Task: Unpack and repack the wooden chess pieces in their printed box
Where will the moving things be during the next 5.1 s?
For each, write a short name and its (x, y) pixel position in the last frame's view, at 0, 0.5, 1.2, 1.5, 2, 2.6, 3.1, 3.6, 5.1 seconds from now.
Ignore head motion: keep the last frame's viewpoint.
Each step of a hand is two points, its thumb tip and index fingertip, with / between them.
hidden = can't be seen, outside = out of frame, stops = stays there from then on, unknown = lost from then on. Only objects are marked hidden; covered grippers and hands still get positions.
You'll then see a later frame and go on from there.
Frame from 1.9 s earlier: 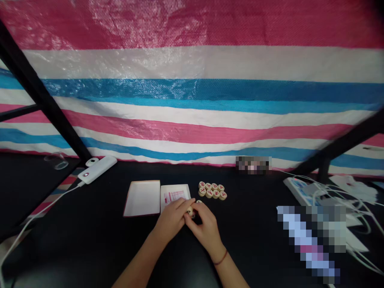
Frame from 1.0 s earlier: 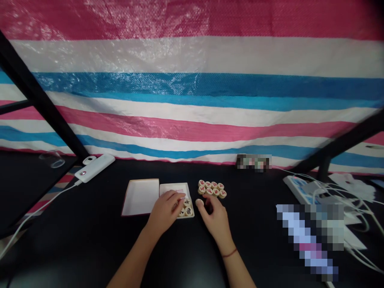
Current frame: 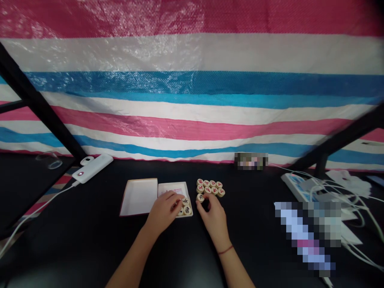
round wooden chess piece with black character: hidden hidden hidden hidden hidden hidden (189, 204) (221, 195) hidden
left hand: (180, 201)/(184, 200) (181, 201)/(185, 201) (186, 218)/(183, 195) (184, 220)/(184, 195) (169, 198)/(169, 200) (171, 196)/(171, 196) (189, 206)/(193, 202) (177, 195)/(181, 190) (183, 203)/(189, 201)
right hand: (199, 200)/(201, 200) (200, 199)/(202, 200) (188, 208)/(190, 198) (185, 211)/(188, 197) (182, 216)/(186, 194) (182, 214)/(189, 192) (189, 207)/(190, 199) (220, 198)/(221, 193) (210, 202)/(210, 195)

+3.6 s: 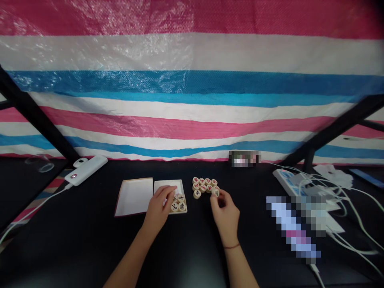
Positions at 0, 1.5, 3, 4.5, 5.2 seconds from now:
left hand: (172, 194)/(177, 189) (178, 201)/(184, 199) (175, 198)/(174, 200) (179, 200)/(183, 197) (180, 202)/(183, 195)
right hand: (214, 195)/(216, 191) (205, 200)/(205, 192) (179, 214)/(182, 195) (207, 199)/(206, 196) (213, 197)/(212, 193)

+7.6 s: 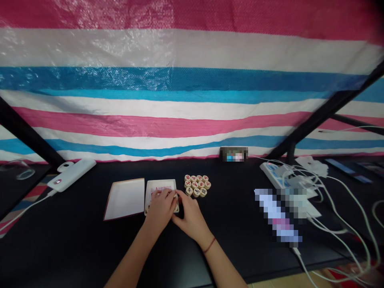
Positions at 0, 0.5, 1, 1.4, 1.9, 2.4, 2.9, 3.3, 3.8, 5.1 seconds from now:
round wooden chess piece with black character: hidden (173, 193) (179, 200) (215, 192) (210, 193) hidden hidden hidden hidden hidden
round wooden chess piece with black character: hidden hidden hidden (166, 194) (177, 198) (203, 192) (210, 192) stops
left hand: (174, 198)/(177, 195) (173, 195)/(178, 187) (178, 202)/(182, 194) (168, 197)/(170, 190) (173, 203)/(179, 195) (179, 206)/(185, 196) (170, 199)/(176, 197) (168, 198)/(174, 194) (154, 200)/(155, 201) (170, 206)/(163, 205)
right hand: (174, 213)/(174, 192) (174, 210)/(177, 190) (179, 205)/(177, 197) (215, 194)/(216, 187) (189, 201)/(188, 195) (204, 193)/(204, 189) (211, 196)/(212, 192) (211, 195)/(213, 190) (169, 218)/(170, 196) (169, 218)/(170, 204)

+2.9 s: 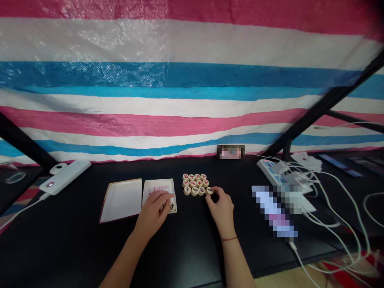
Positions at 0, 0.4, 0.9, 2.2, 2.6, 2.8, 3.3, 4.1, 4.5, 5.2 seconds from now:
round wooden chess piece with black character: hidden hidden hidden (169, 206) (179, 203) (184, 201) (196, 197) (190, 199) (187, 200) hidden
round wooden chess piece with black character: hidden hidden hidden hidden hidden (160, 204) (151, 201) (168, 205) (176, 209) (186, 199)
left hand: (168, 200)/(174, 197) (167, 199)/(172, 194) (152, 201)/(153, 201) (168, 206)/(161, 206) (169, 206)/(164, 208) (165, 205)/(164, 201) (158, 199)/(156, 193) (166, 208)/(171, 198) (172, 214)/(177, 202) (163, 204)/(167, 198)
right hand: (209, 194)/(211, 190) (210, 194)/(212, 188) (168, 219)/(168, 196) (168, 219)/(169, 204) (170, 214)/(165, 208) (191, 200)/(183, 196) (193, 199)/(195, 193) (180, 209)/(179, 201) (178, 213)/(177, 205) (188, 204)/(186, 201)

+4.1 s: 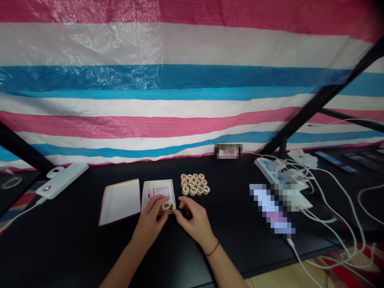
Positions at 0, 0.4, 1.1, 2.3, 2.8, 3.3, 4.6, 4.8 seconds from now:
round wooden chess piece with black character: (166, 206) (174, 210) (184, 199) stops
round wooden chess piece with black character: hidden hidden hidden hidden (161, 207) (176, 209) (197, 203) (195, 202)
left hand: (164, 208)/(169, 199) (170, 214)/(175, 202) (161, 205)/(164, 198) (156, 206)/(156, 207) (162, 208)/(162, 204) (168, 213)/(173, 209) (161, 205)/(161, 199) (162, 205)/(161, 199)
right hand: (177, 210)/(177, 201) (175, 213)/(175, 205) (186, 204)/(184, 201) (169, 213)/(170, 205) (167, 216)/(169, 205) (173, 212)/(169, 199) (193, 203)/(194, 198) (193, 204)/(195, 198)

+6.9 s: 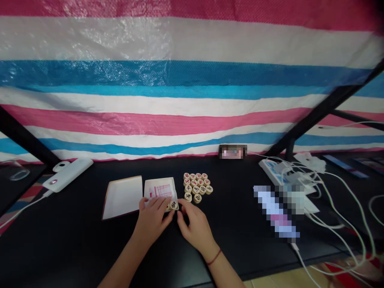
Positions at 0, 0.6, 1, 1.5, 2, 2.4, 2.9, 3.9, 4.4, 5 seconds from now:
round wooden chess piece with black character: hidden (173, 205) (175, 205) (211, 198) (204, 199) (205, 200) (205, 200) hidden hidden hidden
round wooden chess piece with black character: hidden hidden hidden (164, 207) (169, 209) (177, 217) (210, 199) (205, 197) stops
round wooden chess piece with black character: hidden hidden hidden hidden hidden hidden hidden hidden (175, 209) (218, 200)
left hand: (170, 209)/(172, 200) (165, 207)/(171, 201) (171, 209)/(175, 200) (168, 207)/(171, 201) (172, 213)/(172, 206) (183, 221)/(181, 211) (176, 212)/(174, 196) (173, 208)/(174, 197) (174, 210)/(180, 204) (173, 210)/(173, 202)
right hand: (181, 213)/(177, 201) (176, 211)/(174, 201) (176, 214)/(174, 202) (210, 202)/(210, 192) (206, 203)/(205, 201) (174, 223)/(176, 216) (211, 202)/(211, 193) (201, 206)/(198, 206) (181, 217)/(176, 204) (216, 202)/(217, 193)

